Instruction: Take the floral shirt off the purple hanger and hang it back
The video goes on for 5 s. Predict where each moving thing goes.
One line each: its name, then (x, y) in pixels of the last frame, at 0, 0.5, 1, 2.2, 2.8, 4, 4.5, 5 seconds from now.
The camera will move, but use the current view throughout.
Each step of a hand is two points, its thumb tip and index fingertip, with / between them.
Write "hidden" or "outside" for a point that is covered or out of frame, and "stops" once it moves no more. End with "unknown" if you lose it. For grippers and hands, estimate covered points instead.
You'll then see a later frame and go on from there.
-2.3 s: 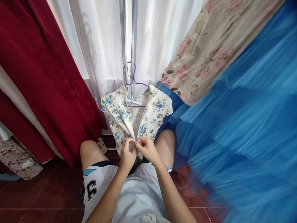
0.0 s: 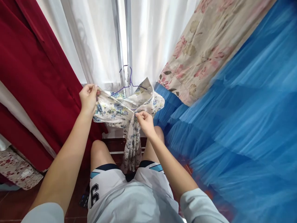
white and blue floral shirt: (130, 118) (145, 125) (136, 153) (129, 133) (123, 129) (132, 125) (138, 125) (130, 123)
left hand: (97, 85)/(96, 86) (125, 118)/(125, 118) (146, 131)/(148, 132) (103, 129)/(104, 133) (90, 105)/(93, 106) (111, 98)/(112, 101) (107, 100)/(108, 101) (94, 102)/(95, 101)
right hand: (136, 112)/(138, 117) (159, 122)/(160, 127) (140, 127)/(132, 135) (143, 103)/(142, 103) (139, 111)/(141, 113) (160, 97)/(162, 94) unknown

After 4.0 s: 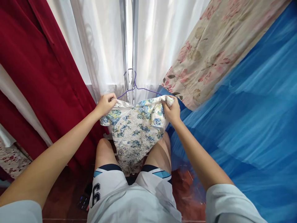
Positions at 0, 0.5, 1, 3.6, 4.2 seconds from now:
white and blue floral shirt: (135, 129) (141, 129) (133, 127) (117, 133) (127, 128)
left hand: (115, 101)/(115, 104) (111, 103)/(112, 104) (99, 104)/(99, 103) (112, 158)/(119, 150) (128, 156)/(130, 153)

